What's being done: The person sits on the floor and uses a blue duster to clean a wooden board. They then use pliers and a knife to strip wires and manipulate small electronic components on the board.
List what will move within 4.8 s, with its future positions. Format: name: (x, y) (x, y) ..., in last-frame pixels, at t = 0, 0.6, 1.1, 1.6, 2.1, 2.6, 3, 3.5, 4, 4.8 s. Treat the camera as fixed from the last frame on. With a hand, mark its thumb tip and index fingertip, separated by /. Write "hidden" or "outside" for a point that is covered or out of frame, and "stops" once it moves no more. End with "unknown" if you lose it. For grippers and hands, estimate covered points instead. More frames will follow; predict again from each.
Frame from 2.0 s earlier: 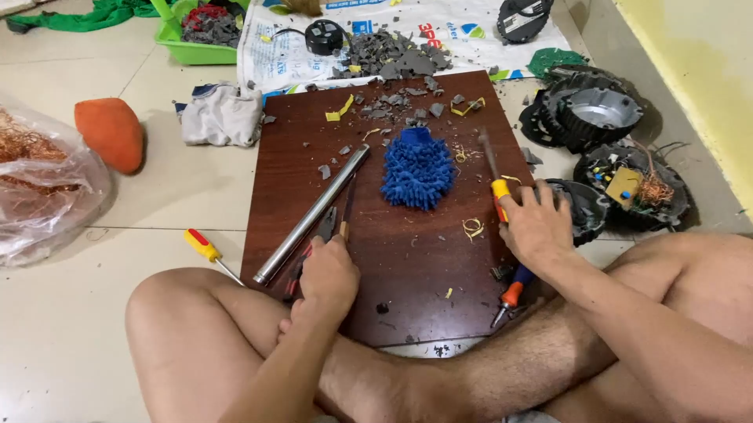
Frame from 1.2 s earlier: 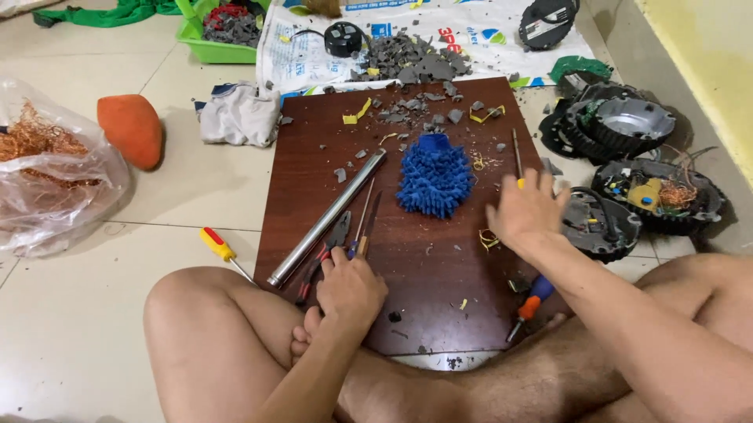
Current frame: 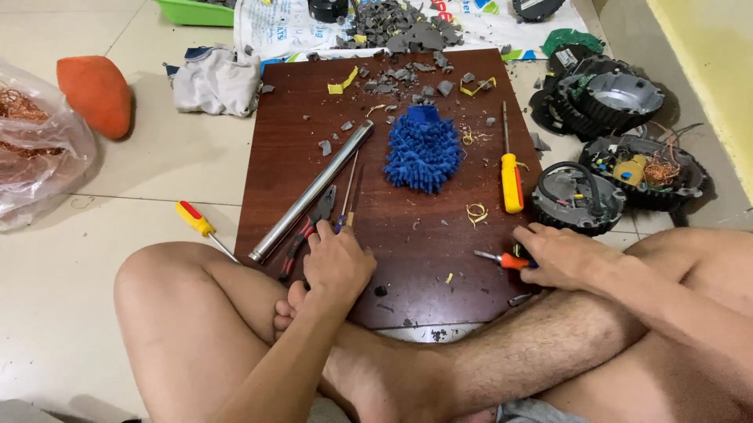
blue microfiber duster mitt: (421, 149) (421, 149) (458, 177) (443, 191) (400, 270) (414, 184) (391, 220) stops
silver metal tube: (312, 192) (312, 192) (312, 192) (312, 192) (312, 192) (301, 194) (319, 190) (317, 190) (331, 192) (324, 180)
red and black pliers: (311, 227) (311, 227) (311, 227) (311, 227) (311, 227) (311, 227) (328, 216) (325, 217) hidden hidden
wooden-handled knife: (352, 208) (352, 208) (352, 208) (352, 208) (354, 205) (358, 213) (348, 205) (335, 232) (339, 217) (332, 213)
thin dark blue screwdriver: (342, 216) (342, 216) (342, 216) (342, 216) (342, 216) (342, 216) (339, 202) (332, 205) (335, 207) (329, 200)
left hand: (367, 252)/(346, 241) (367, 253)/(347, 242) (374, 257)/(354, 239) (376, 257)/(358, 245) (346, 256)/(346, 233) (348, 236)/(312, 206) (344, 237)/(295, 219) (332, 234)/(297, 222) (329, 244)/(310, 226) (333, 238)/(306, 226)
right hand: (526, 272)/(520, 244) (489, 229)/(506, 207) (461, 171)/(481, 175) (463, 199)/(459, 179) (425, 312)/(402, 276) (420, 206)/(427, 183) (404, 252)/(402, 226) stops

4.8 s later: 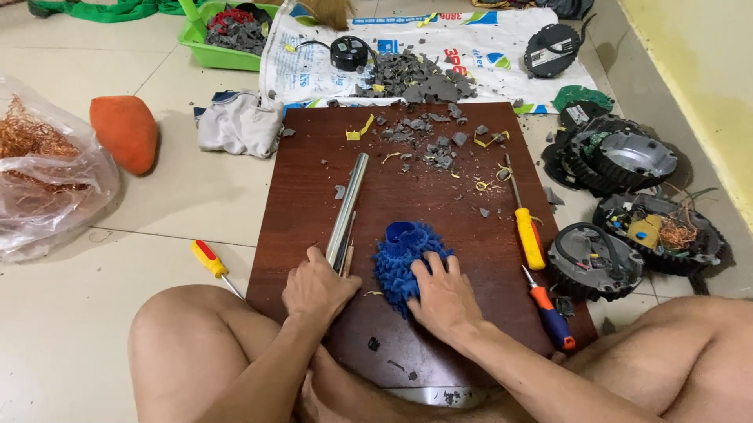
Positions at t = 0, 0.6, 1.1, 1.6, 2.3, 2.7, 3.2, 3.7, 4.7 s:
blue microfiber duster mitt: (407, 264) (336, 252) (337, 250) (469, 232) (471, 129) (443, 165) (453, 258) (379, 253) (356, 249)
silver metal tube: (342, 223) (262, 241) (287, 247) (295, 229) (303, 232) (306, 234) (305, 216) (326, 232) (326, 232)
wooden-handled knife: (349, 256) (285, 242) hidden hidden (318, 255) (321, 252) (319, 236) (333, 291) (333, 291)
thin dark blue screwdriver: (348, 244) (297, 270) (313, 290) (324, 310) (329, 309) (333, 308) (319, 294) hidden hidden
small black and yellow transformer: (564, 305) (564, 305) (564, 305) (564, 305) (564, 305) (564, 305) (564, 305) (564, 305) (541, 314)
left hand: (349, 282)/(322, 268) (306, 259)/(275, 267) (322, 267)/(292, 274) (329, 271)/(289, 268) (334, 270)/(296, 268) (336, 267)/(300, 266) (321, 245)/(285, 236) (367, 263)/(350, 244) (392, 293)/(357, 251)
right hand: (415, 300)/(416, 275) (357, 271)/(348, 268) (370, 286)/(352, 267) (450, 265)/(464, 238) (484, 157)/(493, 145) (446, 197)/(443, 184) (451, 292)/(460, 284) (427, 304)/(427, 282) (538, 325)/(549, 307)

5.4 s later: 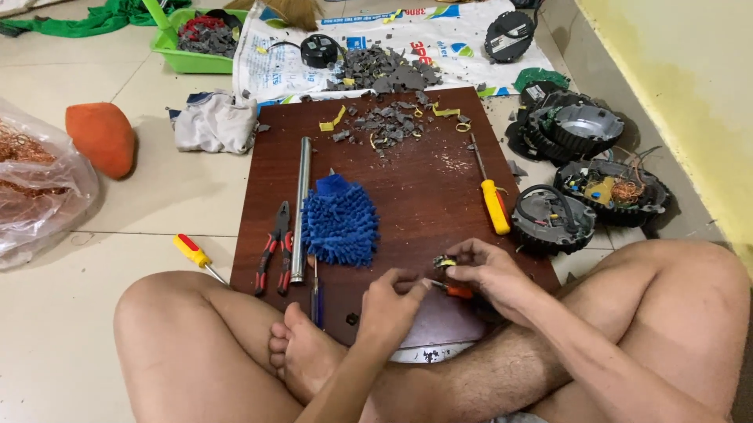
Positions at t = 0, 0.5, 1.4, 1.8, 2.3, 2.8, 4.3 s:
silver metal tube: (301, 209) (301, 209) (301, 209) (301, 209) (301, 209) (304, 207) (410, 281)
small black and yellow transformer: (445, 262) (426, 272) (450, 258) (459, 254) (454, 254) (450, 242) (467, 275)
left hand: (424, 287)/(416, 281) (419, 274)/(418, 279) (421, 289)/(418, 287) (409, 298)/(399, 295) (331, 262)/(329, 256) (309, 254)/(288, 250) (412, 294)/(389, 329)
right hand: (454, 275)/(448, 257) (437, 277)/(436, 262) (457, 262)/(457, 249) (461, 259)/(466, 251) (450, 265)/(459, 252) (451, 255)/(462, 238) (467, 288)/(472, 283)

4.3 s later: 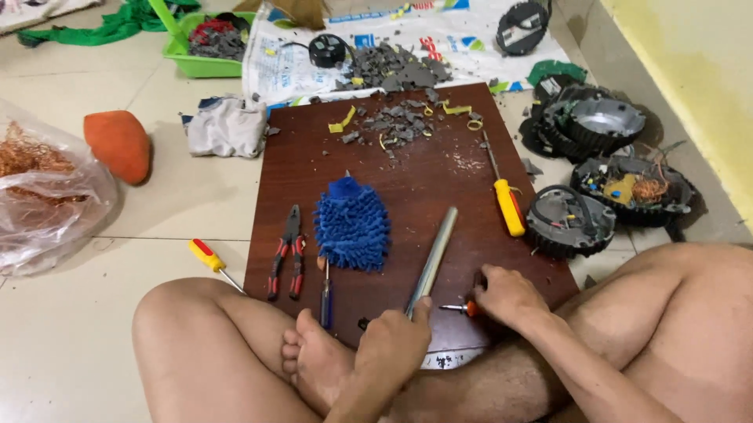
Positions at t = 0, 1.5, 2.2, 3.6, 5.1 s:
silver metal tube: (421, 288) (436, 288) (444, 299) (406, 276) (384, 287)
small black and yellow transformer: (480, 280) (468, 238) (501, 278) (501, 248) hidden
left hand: (424, 301)/(401, 336) (432, 311)/(421, 330) (443, 316)/(419, 323) (409, 282)/(392, 294) (386, 281)/(395, 293)
right hand: (480, 292)/(485, 288) (477, 237)/(481, 240) (510, 270)/(512, 265) (499, 252)/(494, 242) unknown

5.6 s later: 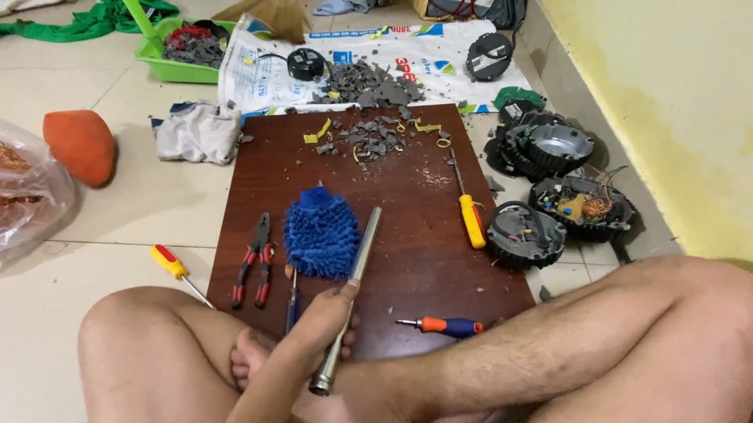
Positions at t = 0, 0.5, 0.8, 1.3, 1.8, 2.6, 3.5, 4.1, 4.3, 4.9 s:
silver metal tube: (351, 291) (353, 284) (361, 291) (360, 280) (312, 264) (372, 303) (381, 318) (353, 311) (360, 316) (366, 299)
small black and yellow transformer: hidden hidden hidden hidden (340, 333) (411, 239) (449, 261) (390, 311) (393, 270) (436, 273)
left hand: (350, 280)/(358, 307) (358, 273)/(361, 295) (375, 281)/(354, 280) (376, 274)/(360, 275) (320, 240)/(330, 260) (379, 296)/(365, 308) (395, 303)/(371, 310) (370, 298)/(348, 309) (375, 302)/(355, 316) (380, 298)/(357, 310)

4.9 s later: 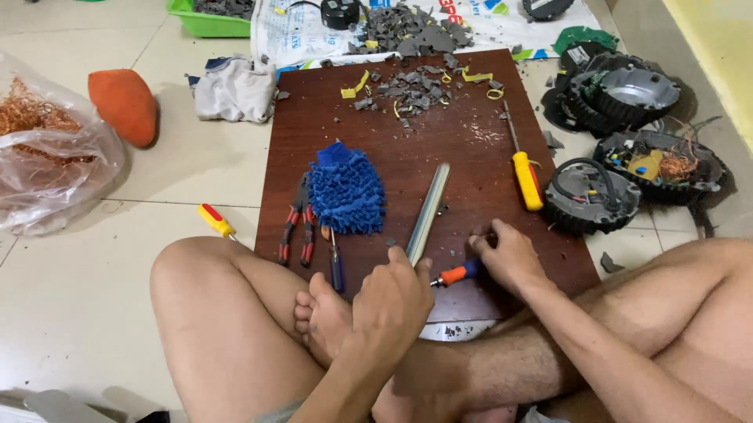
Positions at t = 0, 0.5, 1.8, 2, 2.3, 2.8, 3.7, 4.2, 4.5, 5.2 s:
silver metal tube: (409, 264) (420, 244) (388, 257) (384, 259) (390, 270) (402, 271) (413, 270) (414, 230) (412, 229) (420, 230)
small black and yellow transformer: (481, 240) (489, 238) (407, 188) (407, 188) (413, 216) (467, 205) (524, 240) (518, 285) (519, 278) (459, 261)
left hand: (424, 264)/(400, 275) (440, 243)/(413, 252) (398, 239)/(381, 255) (395, 233)/(386, 254) (392, 243)/(398, 270) (412, 262)/(400, 280) (426, 256)/(405, 270) (423, 234)/(408, 225) (418, 240)/(406, 228) (451, 260)/(444, 255)
right hand: (478, 240)/(484, 232) (484, 242)/(479, 235) (481, 239)/(480, 232) (444, 224)/(442, 202) (415, 214)/(412, 198) (481, 191)/(487, 203) (515, 241)/(518, 239) (511, 272)/(512, 255) (524, 293)/(517, 261) (461, 271)/(460, 256)

